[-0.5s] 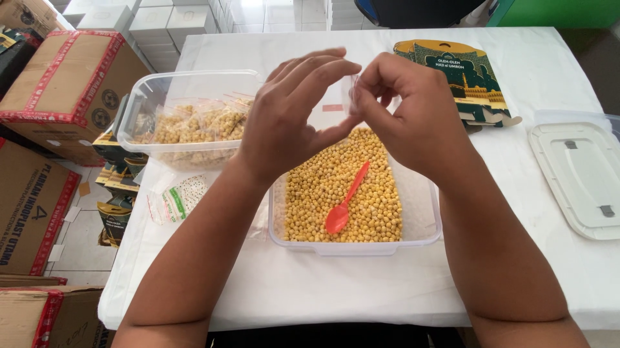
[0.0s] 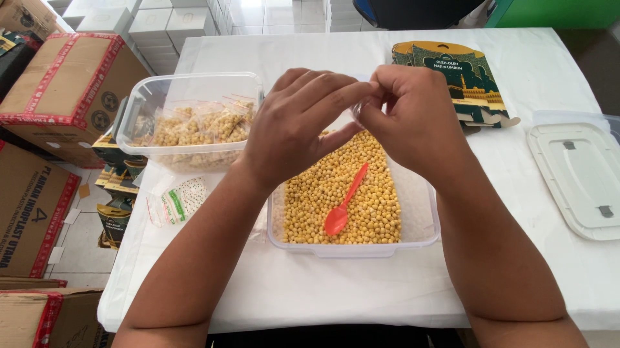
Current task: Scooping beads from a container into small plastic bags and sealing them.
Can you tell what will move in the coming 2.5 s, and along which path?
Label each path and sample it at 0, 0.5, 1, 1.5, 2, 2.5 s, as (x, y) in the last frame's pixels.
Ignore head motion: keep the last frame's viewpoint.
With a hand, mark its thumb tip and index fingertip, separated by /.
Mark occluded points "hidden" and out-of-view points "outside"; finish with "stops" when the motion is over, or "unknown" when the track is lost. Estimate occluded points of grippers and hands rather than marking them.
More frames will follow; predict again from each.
small clear plastic bag: (360, 106) (344, 98) (335, 98) (339, 101) (335, 111) (344, 123)
red plastic spoon: (345, 202) (345, 202) (344, 212) (332, 218) (374, 156) (407, 114)
left hand: (367, 114)/(369, 88) (355, 113)/(354, 80) (349, 114)/(343, 76) (350, 118)/(349, 83) (356, 126)/(352, 93) (365, 142)/(363, 111)
right hand: (363, 103)/(383, 118) (361, 131)/(366, 138) (358, 193)/(360, 204) (346, 208)/(348, 216) (387, 150)/(395, 159) (424, 109)/(426, 113)

